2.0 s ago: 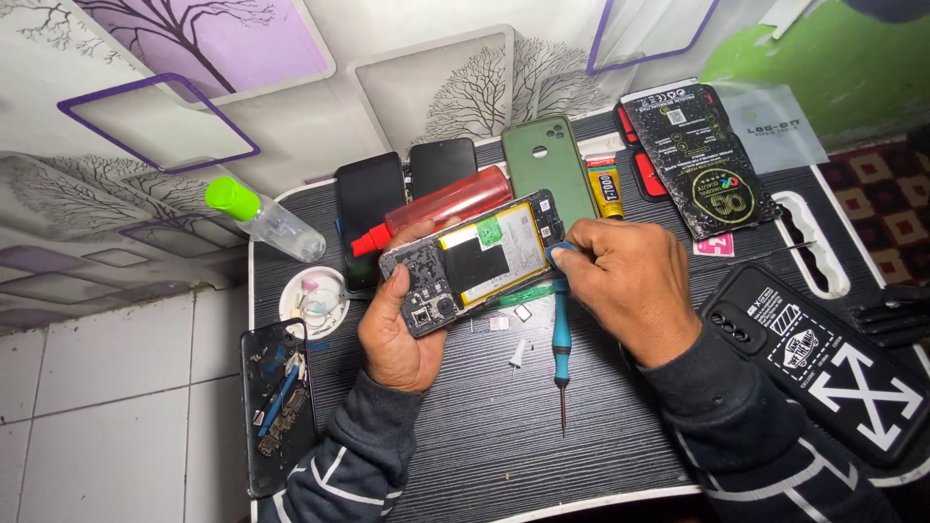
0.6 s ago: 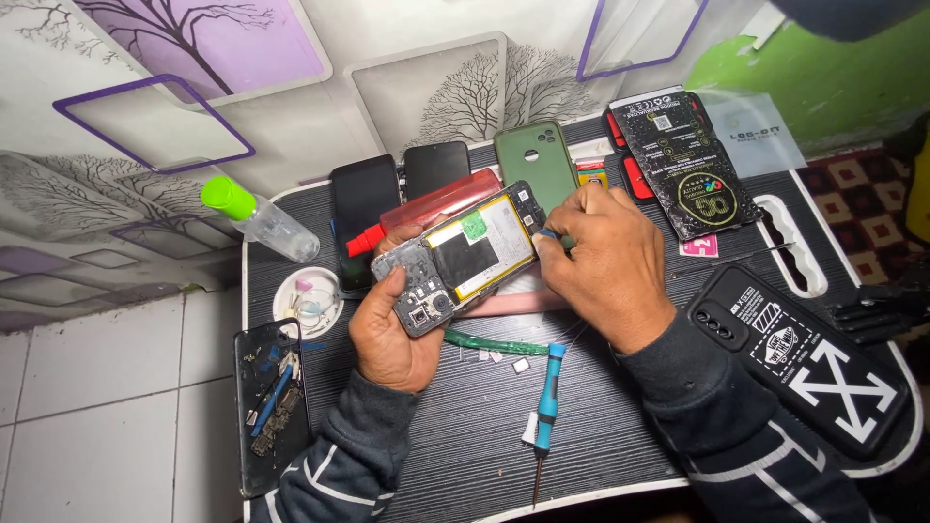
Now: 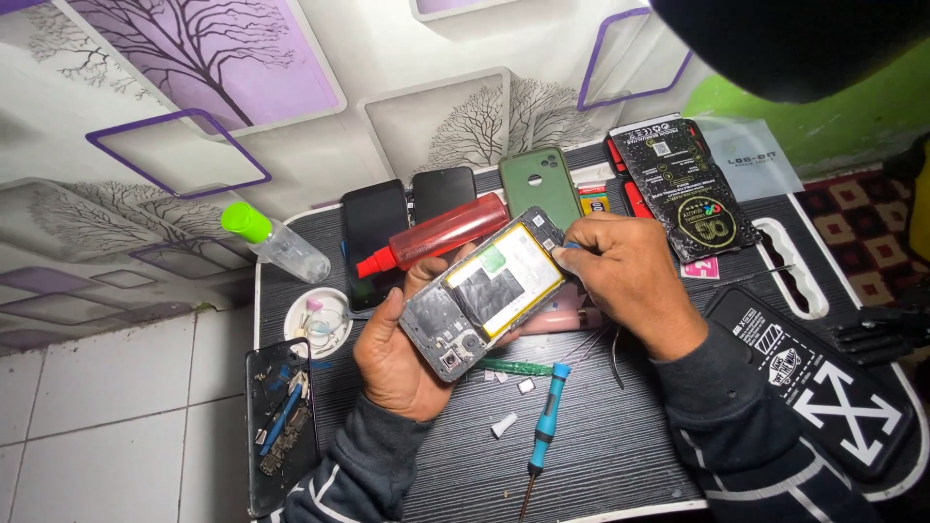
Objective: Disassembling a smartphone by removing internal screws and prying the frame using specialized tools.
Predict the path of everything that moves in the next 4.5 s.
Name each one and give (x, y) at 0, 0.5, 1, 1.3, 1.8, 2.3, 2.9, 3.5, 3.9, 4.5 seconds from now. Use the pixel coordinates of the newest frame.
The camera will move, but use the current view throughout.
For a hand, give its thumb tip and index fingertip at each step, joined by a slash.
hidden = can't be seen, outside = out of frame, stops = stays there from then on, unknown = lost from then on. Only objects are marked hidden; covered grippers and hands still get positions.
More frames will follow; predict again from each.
opened smartphone with exposed battery: (485, 292) (499, 342) (487, 358) (484, 357) (482, 352) stops
left hand: (394, 288)/(439, 256) (417, 303)/(544, 320) (483, 345)/(548, 371) (480, 341)/(544, 365) (476, 340)/(531, 365) (480, 334)/(524, 364) (479, 329)/(543, 347) (483, 325)/(540, 350) (480, 323)/(536, 342) (482, 329)/(530, 355)
right hand: (565, 251)/(578, 273) (561, 278)/(581, 289) (553, 295)/(576, 302) (549, 299)/(576, 306) (538, 290)/(571, 307) (544, 284)/(565, 311) (541, 284)/(560, 315) (544, 283)/(568, 305) (547, 282)/(565, 306) (549, 289)/(554, 303)

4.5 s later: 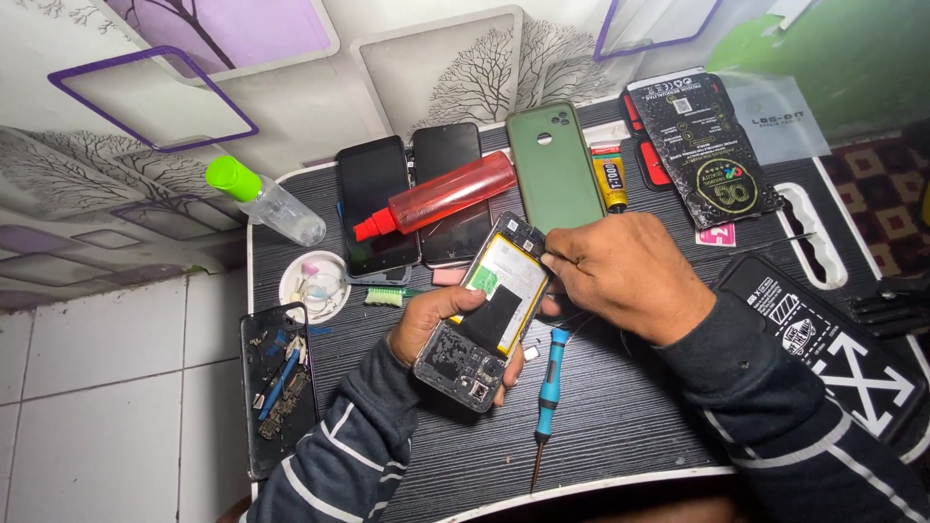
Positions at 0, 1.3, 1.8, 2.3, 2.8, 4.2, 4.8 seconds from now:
opened smartphone with exposed battery: (487, 312) (485, 305) (493, 299) (500, 294) (496, 288) (469, 271) (467, 269)
left hand: (484, 296)/(534, 322) (476, 291)/(539, 295) (488, 292)/(537, 302) (502, 292)/(540, 300) (489, 279)/(534, 281) (456, 249)/(502, 219) (459, 251)/(501, 215)
right hand: (556, 254)/(561, 269) (563, 236)/(590, 267) (559, 233)/(579, 272) (551, 241)/(561, 279) (549, 240)/(561, 280) (517, 245)/(538, 279) (523, 247)/(539, 281)

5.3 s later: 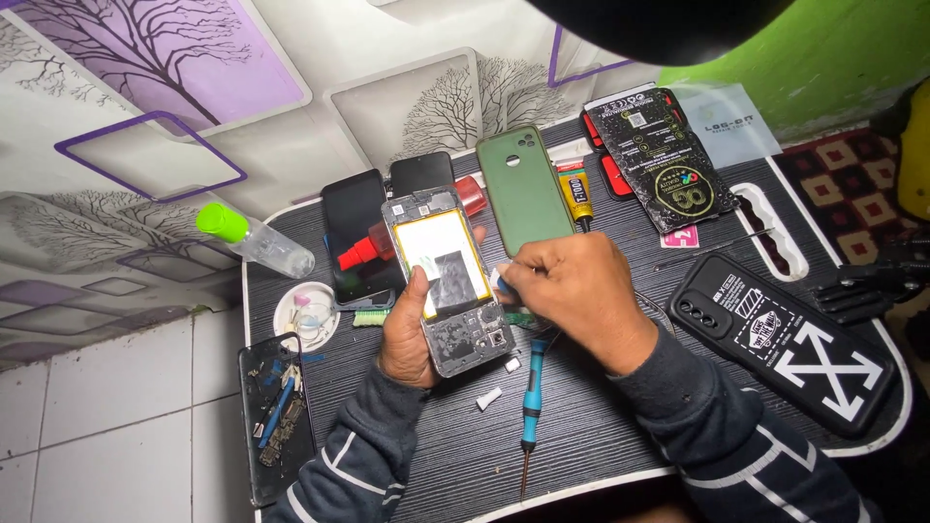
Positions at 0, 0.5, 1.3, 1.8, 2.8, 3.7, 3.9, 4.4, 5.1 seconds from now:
opened smartphone with exposed battery: (446, 280) (457, 287) (450, 286) (456, 297) (465, 303) (463, 297) (465, 296) (461, 294) (447, 287)
blue plastic prying pick: (506, 283) (512, 265) (501, 257) (506, 259) (515, 256) (506, 242) (508, 242) (503, 260) (497, 298)
left hand: (428, 268)/(455, 226) (458, 286)/(475, 257) (400, 275)/(470, 251) (400, 267)/(496, 257) (413, 268)/(501, 271) (424, 274)/(491, 263) (427, 268)/(495, 265) (418, 271)/(489, 265) (395, 259)/(470, 241)
right hand: (510, 264)/(524, 291) (520, 246)/(509, 259) (482, 267)/(493, 289) (488, 263)/(515, 302) (517, 252)/(550, 288) (515, 236)/(531, 265) (512, 237)/(527, 269) (509, 251)/(532, 281) (500, 286)/(516, 313)

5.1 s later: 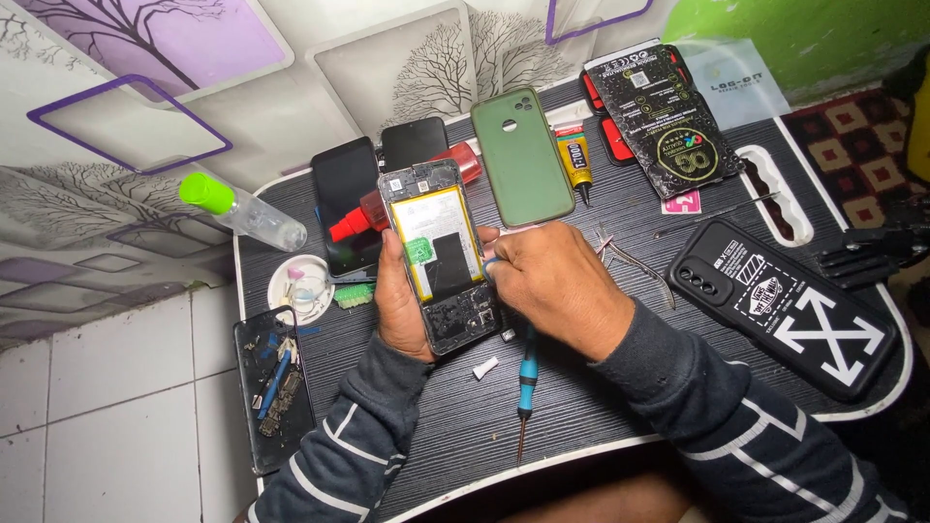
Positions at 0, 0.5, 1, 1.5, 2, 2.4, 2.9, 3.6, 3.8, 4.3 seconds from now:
opened smartphone with exposed battery: (440, 257) (439, 255) (449, 262) (470, 276) (477, 289) (482, 301) (478, 299) (471, 294) stops
blue plastic prying pick: (493, 267) (493, 268) (499, 265) (499, 235) (502, 224) (513, 231) (510, 225) (519, 230) (516, 230) (530, 236)
left hand: (386, 229)/(464, 209) (381, 229)/(461, 207) (395, 237)/(462, 212) (420, 243)/(494, 245) (454, 260)/(515, 273) (462, 268)/(522, 292) (463, 263)/(520, 309) (446, 253)/(513, 291) (447, 256)/(513, 283) (438, 256)/(505, 284)
right hand: (495, 255)/(512, 283) (496, 258)/(515, 284) (495, 259)/(514, 285) (508, 234)/(531, 260) (512, 226)/(529, 248) (515, 226)/(547, 245) (520, 228)/(538, 238) (528, 235)/(532, 236) (528, 236)/(527, 230) (541, 241)/(540, 235)

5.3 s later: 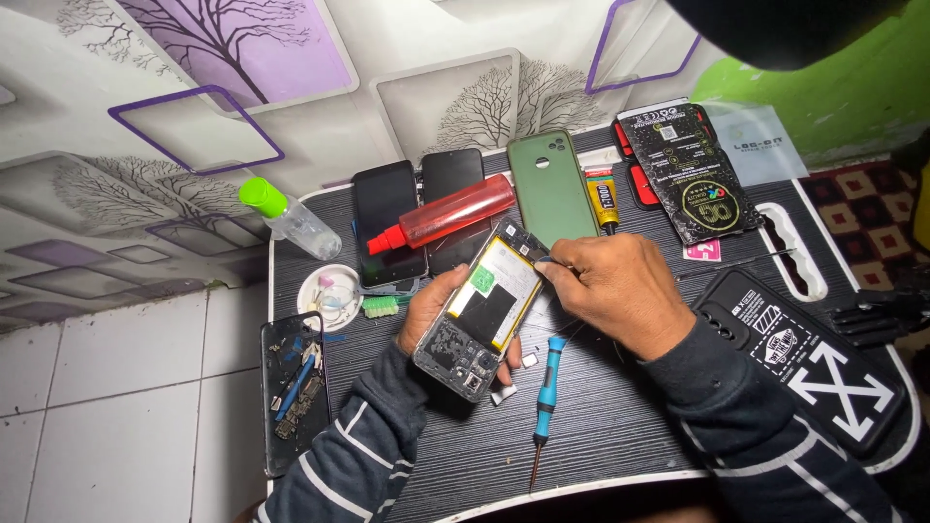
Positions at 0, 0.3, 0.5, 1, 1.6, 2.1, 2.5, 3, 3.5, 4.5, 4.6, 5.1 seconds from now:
blue plastic prying pick: (543, 261) (547, 268) (544, 266) (539, 261) (543, 259) (547, 254) (539, 255) (606, 234) (602, 271) stops
pink tweezers: hidden hidden hidden hidden hidden (584, 320) (584, 320) (584, 320) (597, 311) (604, 264) (607, 255) (528, 414)
teal-handled precision screwdriver: (545, 408) (545, 408) (545, 408) (545, 408) (545, 408) (545, 408) (545, 408) (545, 408) (545, 408) (545, 408) (545, 408) (453, 504)
left hand: (464, 272)/(519, 312) (463, 273)/(522, 313) (464, 267)/(527, 319) (470, 270)/(527, 318) (470, 266)/(529, 319) (473, 270)/(528, 310) (469, 270)/(522, 296) (455, 256)/(523, 299) (448, 259)/(523, 289) (451, 259)/(522, 280) (448, 259)/(519, 278) (451, 261)/(518, 290)
right hand: (555, 265)/(565, 280) (560, 266)/(566, 279) (556, 269)/(564, 283) (548, 267)/(554, 282) (551, 264)/(568, 283) (550, 262)/(563, 294) (550, 259)/(562, 271) (609, 243)/(642, 267) (632, 295)/(627, 279) (648, 267)/(648, 265) (649, 256)/(649, 252) (563, 385)/(568, 381)

